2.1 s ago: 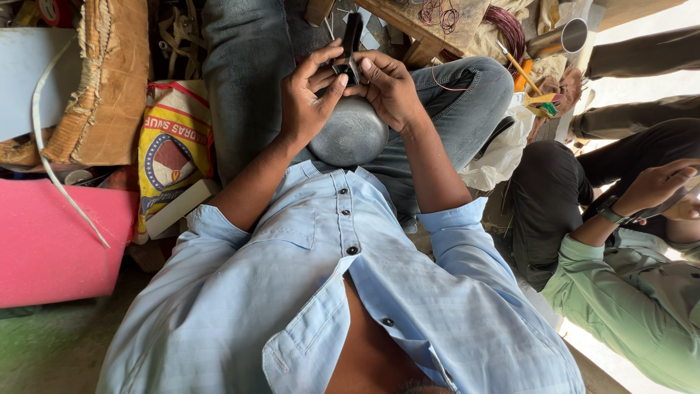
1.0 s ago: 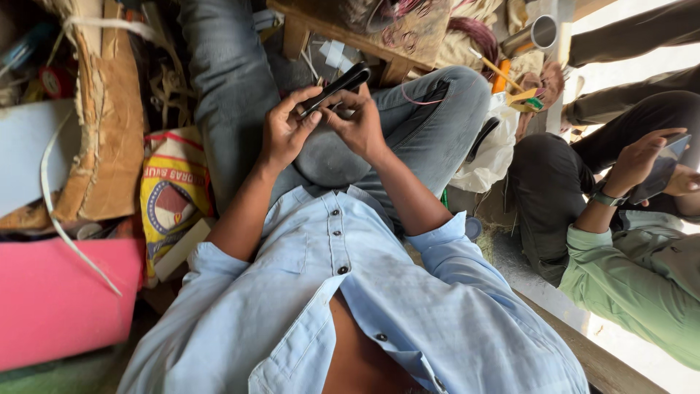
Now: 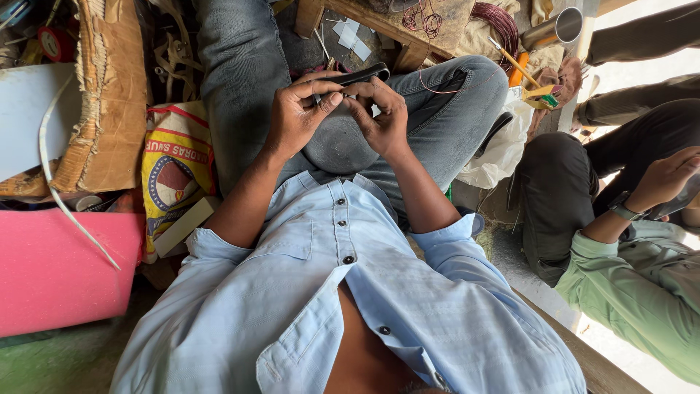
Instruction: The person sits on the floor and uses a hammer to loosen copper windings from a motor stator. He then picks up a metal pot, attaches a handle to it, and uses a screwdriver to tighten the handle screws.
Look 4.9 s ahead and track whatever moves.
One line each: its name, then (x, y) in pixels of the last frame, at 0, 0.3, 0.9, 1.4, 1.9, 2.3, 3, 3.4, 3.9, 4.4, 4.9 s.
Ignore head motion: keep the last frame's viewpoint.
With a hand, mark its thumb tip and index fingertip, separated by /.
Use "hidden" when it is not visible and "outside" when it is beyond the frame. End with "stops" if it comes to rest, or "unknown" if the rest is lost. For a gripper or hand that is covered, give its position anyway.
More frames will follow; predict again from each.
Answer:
metal pot: (339, 141) (339, 141) (339, 141) (339, 141) (339, 141) (339, 141) (339, 141) (341, 129) (335, 136) (302, 171) (304, 172)
black pot handle: (352, 78) (355, 80) (356, 74) (359, 69) (353, 66) (351, 61) (381, 81) (344, 40) (330, 39) (301, 60) (307, 65)
left hand: (339, 97)/(343, 91) (339, 95)/(345, 90) (312, 80)/(319, 78) (309, 80)/(318, 77) (305, 77)/(313, 74) (307, 80)/(315, 77) (321, 76)/(326, 74) (330, 56)/(328, 56) (314, 81)/(320, 62) (277, 95)/(280, 91) (283, 95)/(284, 94)
right hand: (341, 104)/(346, 93) (345, 100)/(345, 89) (340, 98)/(344, 88) (340, 96)/(340, 86) (335, 99)/(332, 80) (329, 108)/(334, 81) (349, 111)/(360, 96) (348, 74)/(345, 66) (339, 82)/(337, 78) (305, 93)/(308, 97) (308, 111)/(309, 102)

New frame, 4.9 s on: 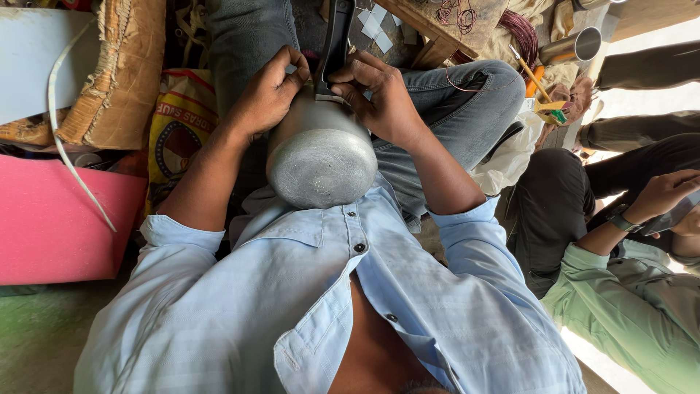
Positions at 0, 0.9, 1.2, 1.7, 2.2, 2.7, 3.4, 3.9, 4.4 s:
left hand: (306, 73)/(306, 72) (310, 67)/(312, 69) (305, 72)/(301, 72) (328, 101)/(325, 89) (336, 106)/(328, 86) (316, 63)/(305, 90) (330, 81)/(326, 82) (328, 96)/(323, 86) (327, 92)/(320, 87)
right hand: (332, 90)/(334, 81) (346, 97)/(341, 82) (342, 97)/(337, 81) (340, 101)/(337, 84) (347, 106)/(344, 84) (350, 90)/(343, 76) (347, 97)/(344, 81) stops

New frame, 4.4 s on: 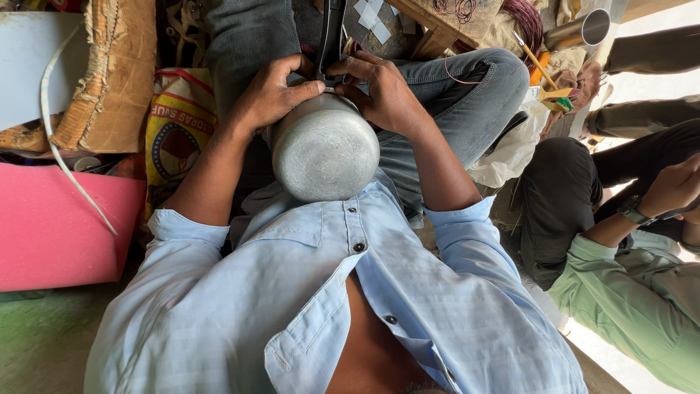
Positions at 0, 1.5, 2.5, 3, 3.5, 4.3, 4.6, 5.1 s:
metal pot: (325, 146) (324, 145) (331, 144) (360, 122) (363, 113) stops
black pot handle: (331, 37) (334, 35) (351, 45) (387, 72) (376, 65) (391, 55) (390, 57) (382, 59)
green-handled screwdriver with yellow shaft: (546, 73) (546, 73) (546, 73) (546, 73) (546, 73) (545, 69) (567, 69) (545, 68)
left hand: (322, 87)/(316, 82) (323, 78)/(312, 91) (338, 105)/(341, 78) (372, 98)/(373, 73) stops
right hand: (338, 89)/(332, 71) (338, 86)/(331, 75) (358, 110)/(351, 89) (380, 111)/(377, 87) (578, 77)/(612, 58) (544, 100)/(559, 79) (570, 101)/(584, 82) (528, 94)/(539, 83)

